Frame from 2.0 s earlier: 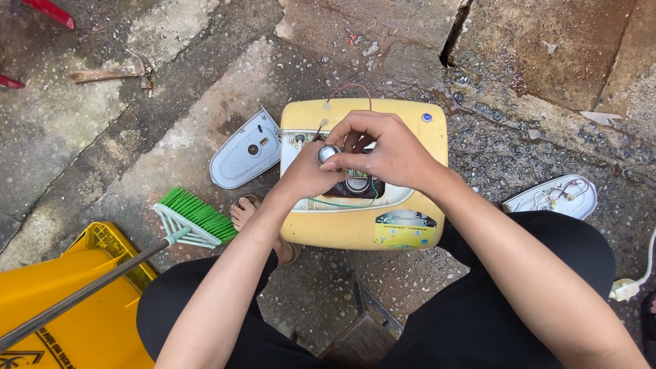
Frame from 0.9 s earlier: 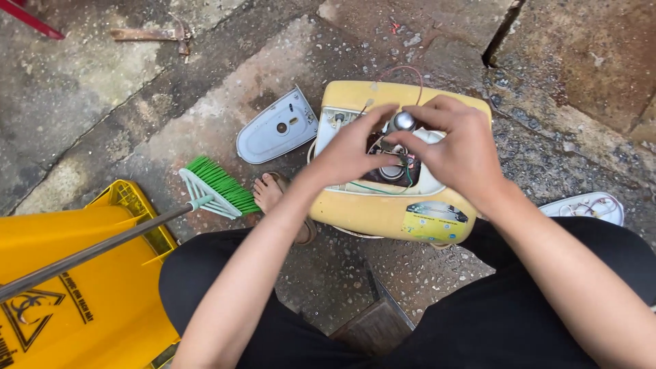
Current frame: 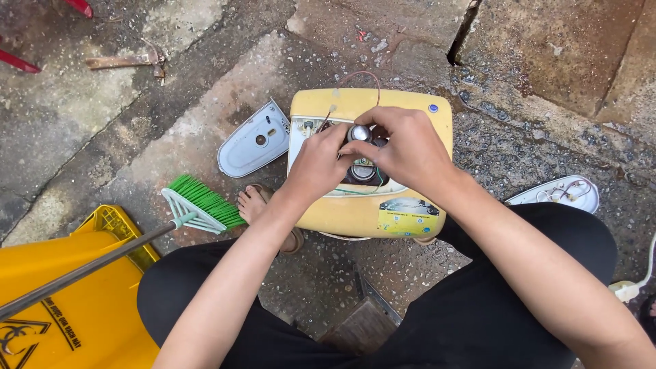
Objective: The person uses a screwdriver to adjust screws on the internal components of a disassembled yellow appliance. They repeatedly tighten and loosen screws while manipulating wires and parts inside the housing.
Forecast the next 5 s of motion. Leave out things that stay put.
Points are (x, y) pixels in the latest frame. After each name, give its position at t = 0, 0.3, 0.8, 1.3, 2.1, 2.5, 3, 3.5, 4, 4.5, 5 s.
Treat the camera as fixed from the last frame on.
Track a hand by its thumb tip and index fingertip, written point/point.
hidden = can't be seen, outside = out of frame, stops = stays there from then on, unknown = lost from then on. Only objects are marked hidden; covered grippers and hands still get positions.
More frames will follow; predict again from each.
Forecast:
screwdriver with silver-capped handle: (359, 135) (358, 133) (351, 147) (351, 136) (352, 136) (359, 130) (357, 143) (345, 145) (354, 138) (354, 141) (364, 139)
left hand: (357, 152)/(355, 134) (358, 150)/(349, 130) (351, 161)/(344, 162) (368, 152)/(343, 142) (354, 163)/(354, 138) (375, 151)/(346, 137) (352, 163)/(349, 147) (359, 168)/(361, 135) (366, 173)/(364, 131) (368, 169)/(368, 128) (370, 154)/(352, 137)
right hand: (352, 150)/(358, 126) (353, 153)/(348, 128) (353, 164)/(336, 138) (350, 151)/(339, 130) (351, 146)/(341, 125) (356, 145)/(349, 116) (362, 160)/(351, 135) (345, 161)/(334, 140) (351, 154)/(342, 130) (354, 154)/(345, 137) (358, 155)/(354, 129)

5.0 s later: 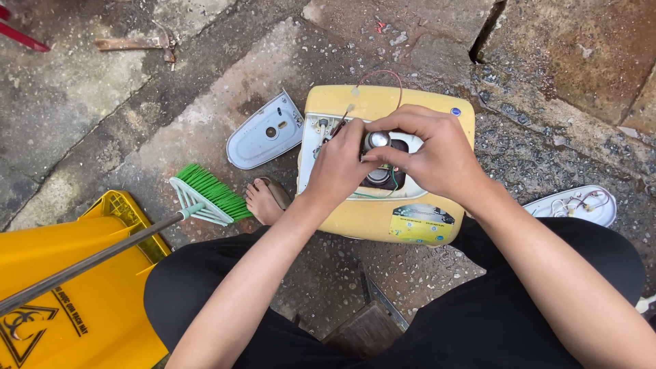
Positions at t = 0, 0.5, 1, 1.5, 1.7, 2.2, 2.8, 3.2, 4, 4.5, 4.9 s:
screwdriver with silver-capped handle: (377, 140) (374, 133) (375, 133) (371, 145) (376, 131) (377, 133) (375, 133) (363, 142) (365, 133) stops
left hand: (382, 156)/(364, 137) (385, 152)/(361, 141) (376, 154)/(362, 140) (379, 161)/(369, 152) (396, 154)/(370, 136) (385, 154)/(365, 139) (391, 157)/(362, 144) (362, 164)/(361, 154) (370, 162)/(360, 139) (359, 164)/(365, 138) (380, 155)/(353, 135)
right hand: (371, 158)/(368, 131) (366, 149)/(364, 126) (366, 148)/(366, 124) (369, 160)/(360, 140) (373, 144)/(369, 116) (371, 151)/(366, 124) (370, 148)/(364, 128) (369, 155)/(351, 137) (360, 147)/(353, 127) (359, 150)/(350, 128) (367, 150)/(360, 122)

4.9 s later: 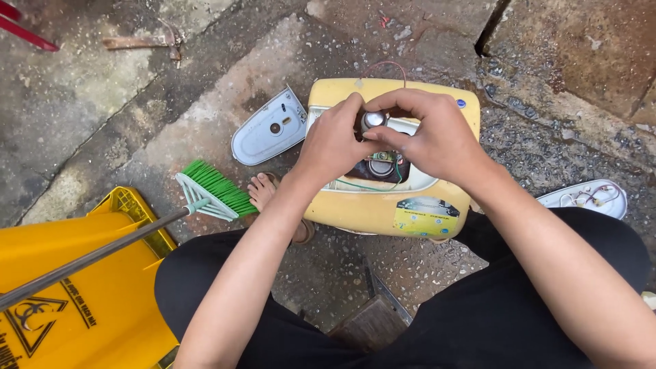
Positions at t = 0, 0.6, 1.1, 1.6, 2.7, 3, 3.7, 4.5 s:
left hand: (388, 144)/(361, 124) (390, 147)/(372, 120) (389, 138)/(372, 120) (389, 139)/(363, 124) (396, 150)/(378, 121) (389, 139)/(376, 117) (379, 143)/(358, 125) (375, 142)/(354, 129)
right hand: (375, 138)/(369, 109) (371, 140)/(369, 115) (373, 139)/(371, 109) (375, 132)/(375, 114) (384, 140)/(369, 110) (374, 145)/(370, 109) (360, 133)/(364, 109) (355, 146)/(354, 121)

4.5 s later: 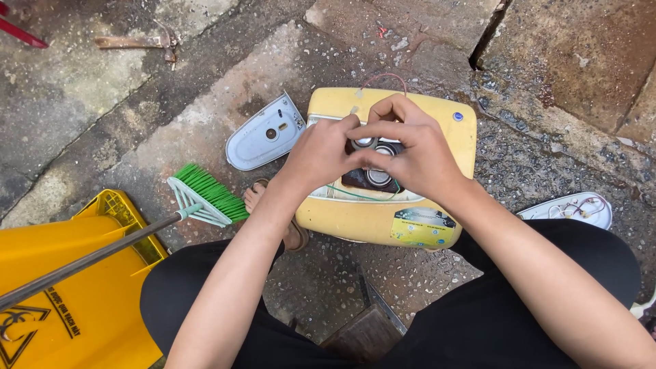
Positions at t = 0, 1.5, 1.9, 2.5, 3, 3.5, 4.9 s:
screwdriver with silver-capped handle: (363, 141) (369, 135) (368, 135) (357, 129) (351, 130) (340, 135) (349, 138)
left hand: (372, 157)/(351, 144) (372, 157)/(361, 140) (371, 162)/(365, 142) (380, 147)/(360, 129) (362, 146)/(360, 117) (379, 138)/(334, 132) (377, 143)/(361, 129)
right hand: (353, 161)/(353, 137) (365, 152)/(370, 123) (374, 149)/(363, 123) (371, 144)/(368, 105) (375, 180)/(371, 168) (370, 176)/(373, 168) (367, 171)/(368, 167)

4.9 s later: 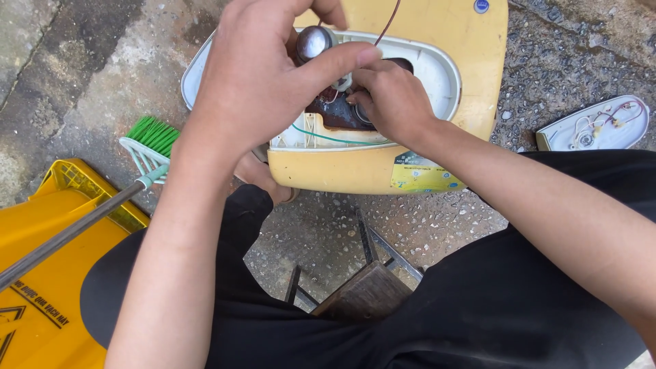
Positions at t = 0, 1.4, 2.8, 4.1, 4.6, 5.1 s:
screwdriver with silver-capped handle: (322, 51) (337, 54) (311, 52) (331, 62) (331, 51) (342, 63)
left hand: (369, 55)/(339, 33) (336, 92)/(346, 38) (340, 74)/(310, 50) (332, 78)/(306, 58) (365, 60)/(345, 42) (401, 71)/(339, 45)
right hand: (362, 99)/(362, 94) (364, 97)/(358, 89) (358, 96)/(355, 85) (361, 93)/(359, 81) (364, 100)/(359, 81) (352, 123)/(353, 60)

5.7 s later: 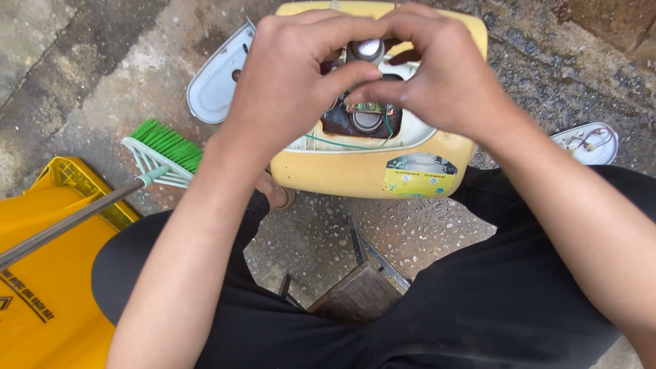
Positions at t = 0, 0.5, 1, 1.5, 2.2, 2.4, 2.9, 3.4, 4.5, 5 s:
screwdriver with silver-capped handle: (367, 50) (365, 59) (367, 47) (368, 75) (349, 53) (347, 54) (350, 53) (348, 49) (357, 66) (351, 72)
left hand: (373, 74)/(380, 28) (372, 79)/(386, 48) (369, 82)/(387, 61) (366, 82)/(390, 57) (372, 71)/(345, 37) (377, 64)/(358, 18) (397, 51)/(350, 36) (380, 65)/(372, 36) (391, 70)/(352, 42) (395, 85)/(342, 70)
right hand: (356, 101)/(361, 45) (371, 101)/(352, 43) (369, 104)/(353, 30) (372, 106)/(350, 48) (347, 95)/(346, 52) (358, 89)/(342, 49) (358, 97)/(344, 59) (356, 98)/(349, 50) (366, 118)/(371, 98) (361, 110)/(366, 104)

